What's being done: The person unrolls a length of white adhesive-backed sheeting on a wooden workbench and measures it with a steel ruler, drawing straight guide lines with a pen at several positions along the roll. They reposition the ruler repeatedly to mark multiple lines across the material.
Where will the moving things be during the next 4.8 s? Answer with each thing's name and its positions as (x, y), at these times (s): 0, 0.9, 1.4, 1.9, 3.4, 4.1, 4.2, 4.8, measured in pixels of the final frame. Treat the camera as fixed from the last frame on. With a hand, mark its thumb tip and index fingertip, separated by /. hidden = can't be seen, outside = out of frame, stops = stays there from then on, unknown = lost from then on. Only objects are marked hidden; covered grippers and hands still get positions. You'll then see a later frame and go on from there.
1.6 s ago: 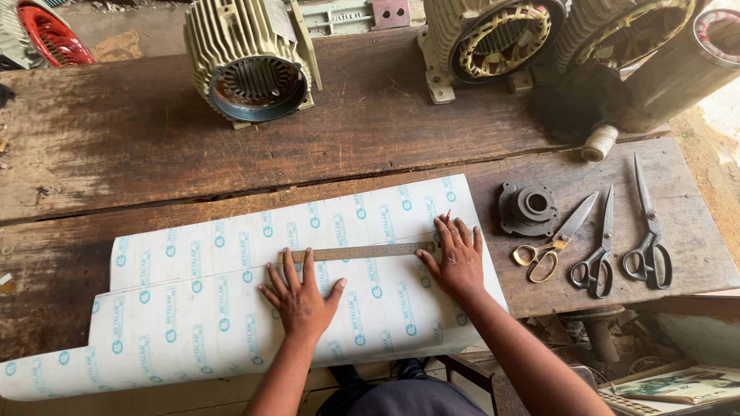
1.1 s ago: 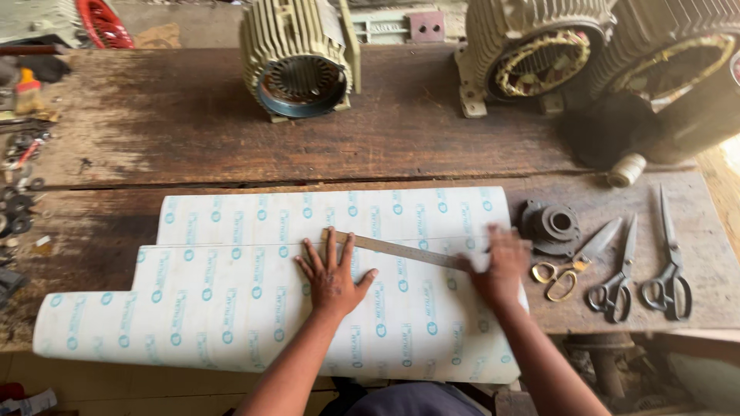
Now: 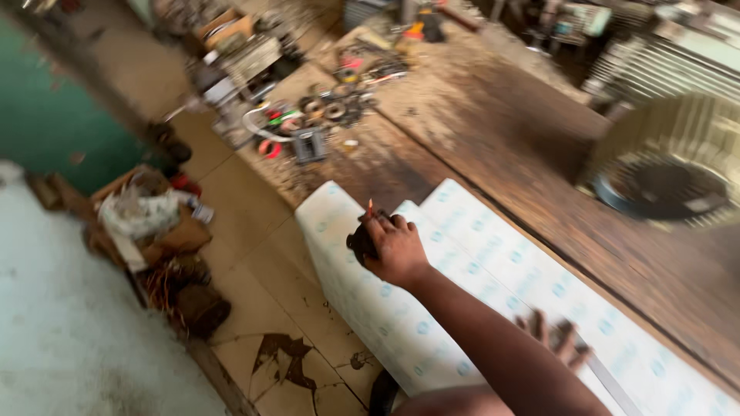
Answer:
steel ruler: (613, 387) (594, 397) outside (691, 415) outside outside outside outside
short red pencil: (370, 208) (611, 379) outside (666, 392) (642, 398) outside outside (645, 377)
left hand: (561, 377)/(558, 315) (544, 387)/(545, 330) (579, 404)/(587, 362) (591, 385)/(603, 351) outside/(617, 377) (603, 409)/(619, 368) (608, 407)/(622, 367) (612, 415)/(622, 373)
right hand: (364, 258)/(365, 217) (574, 389)/(596, 374) outside/(647, 415) (604, 390)/(657, 384) outside/(641, 401) outside/(667, 407) outside/(667, 413) (641, 377)/(643, 373)

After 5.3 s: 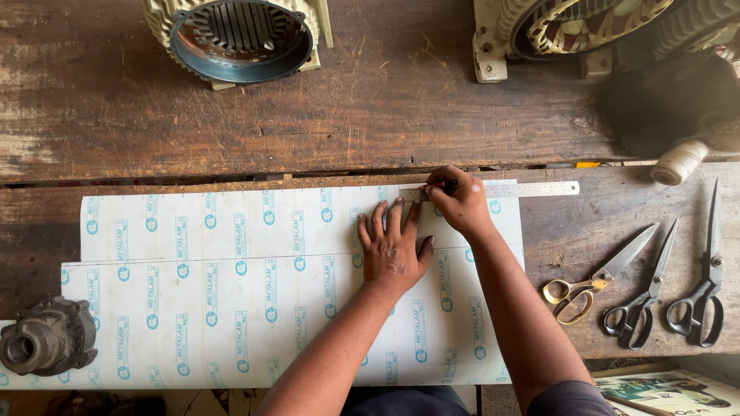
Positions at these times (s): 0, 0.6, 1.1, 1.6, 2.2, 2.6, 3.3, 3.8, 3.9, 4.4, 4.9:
short red pencil: (437, 187) (436, 187) (454, 184) (453, 184) (451, 185) (452, 184) (467, 189) (464, 191) (461, 192) (447, 197) (461, 190)
right hand: (431, 187)/(430, 181) (429, 188)/(430, 182) (448, 183)/(446, 178) (446, 185)/(446, 181) (443, 186)/(444, 182) (443, 186)/(443, 182) (460, 189)/(460, 186) (455, 192)/(457, 188) (452, 193)/(454, 188) (443, 198)/(444, 192) (454, 192)/(455, 188)

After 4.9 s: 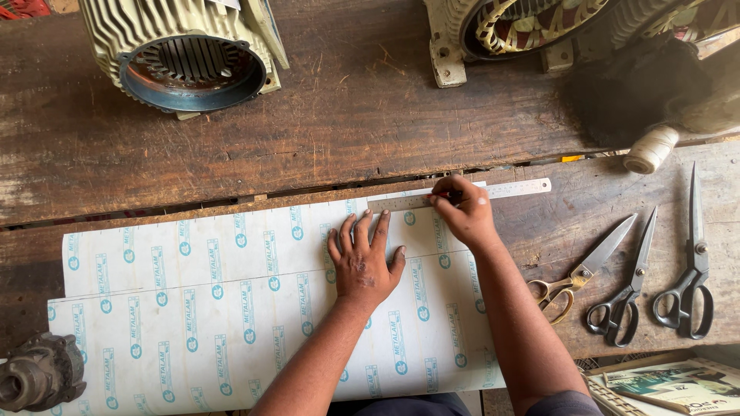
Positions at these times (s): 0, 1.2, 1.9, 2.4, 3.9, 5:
short red pencil: (442, 194) (443, 188) (468, 186) (454, 193) (463, 186) (468, 192)
right hand: (434, 197)/(435, 192) (438, 190)/(437, 186) (458, 184)/(458, 180) (447, 192)/(449, 190) (458, 184)/(457, 182) (465, 193)/(465, 190)

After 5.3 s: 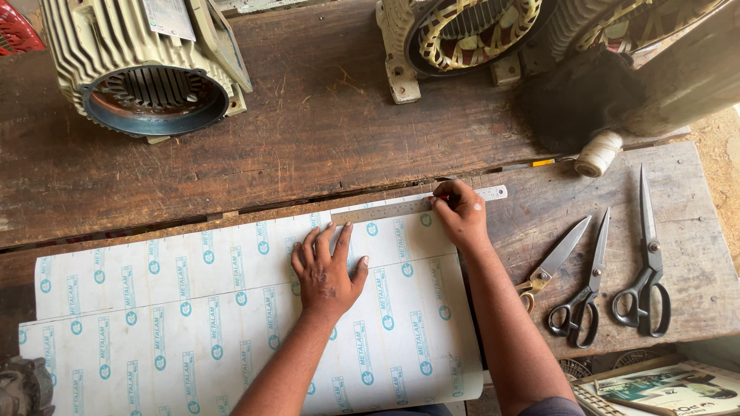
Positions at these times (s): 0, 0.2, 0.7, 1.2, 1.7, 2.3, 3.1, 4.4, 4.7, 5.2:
short red pencil: (443, 198) (443, 199) (443, 199) (443, 195) (458, 193) (452, 197) (452, 198) (461, 194) stops
right hand: (438, 199)/(437, 195) (437, 199)/(437, 196) (438, 200)/(437, 196) (439, 195)/(439, 192) (452, 192)/(453, 189) (445, 198)/(446, 194) (446, 199)/(445, 197) (455, 193)/(454, 190) stops

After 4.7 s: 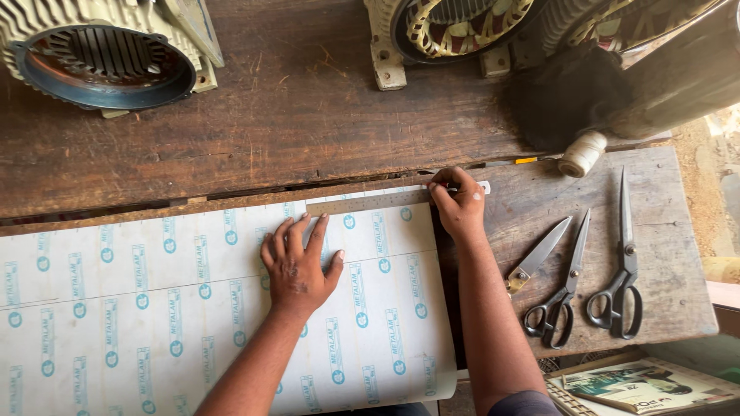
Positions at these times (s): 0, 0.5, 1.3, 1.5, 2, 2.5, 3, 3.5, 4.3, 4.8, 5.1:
steel ruler: (399, 199) (399, 199) (414, 186) (431, 189) (332, 235) (219, 261) (187, 265) (172, 280) (149, 276) stops
short red pencil: (442, 188) (443, 188) (442, 181) (449, 189) (349, 231) (256, 248) (161, 266) (157, 290) (127, 313) (439, 270) (441, 260)
dark metal flanged housing: outside outside outside outside outside outside (1, 368) outside (71, 362) (393, 299) (408, 291)
left hand: (340, 253)/(323, 219) (340, 251)/(322, 218) (358, 230)/(341, 198) (350, 262)/(339, 232) (129, 361)/(108, 342) (64, 349)/outside (94, 369)/(34, 319) (66, 393)/(32, 331) (86, 313)/(79, 289) unknown
right hand: (437, 185)/(435, 184) (437, 185)/(435, 185) (423, 209)/(437, 186) (420, 207)/(446, 187) (328, 261)/(353, 237) (186, 314)/(187, 271) (153, 308)/(156, 274) (154, 323)/(145, 296) (118, 373)/(119, 325) (388, 296)/(427, 276) (395, 285)/(431, 267)

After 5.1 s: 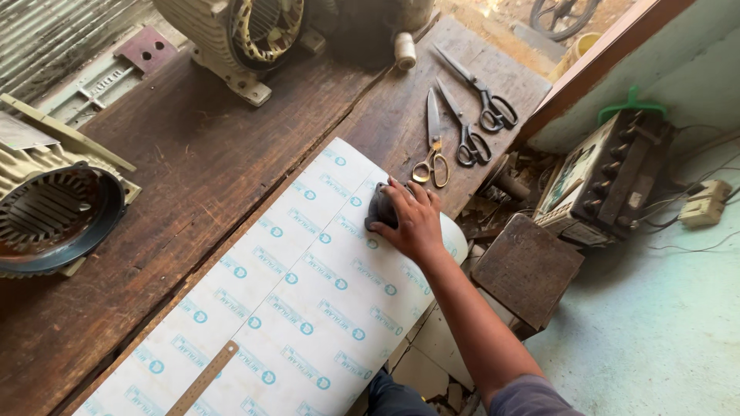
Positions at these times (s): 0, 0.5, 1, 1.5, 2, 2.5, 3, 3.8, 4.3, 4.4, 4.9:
steel ruler: (199, 384) (199, 384) (223, 370) (225, 375) stops
short red pencil: (391, 183) (245, 352) (200, 381) (211, 383) (213, 385) (214, 386) (217, 387) (214, 391) stops
right hand: (379, 227)/(389, 191) (261, 365)/(249, 359) (221, 409)/(200, 396) (230, 410)/(211, 398) (228, 413)/(212, 400) (228, 414)/(215, 401) (231, 414)/(218, 403) outside/(213, 405) outside/(210, 408) outside/(211, 408) (225, 412)/(209, 401)

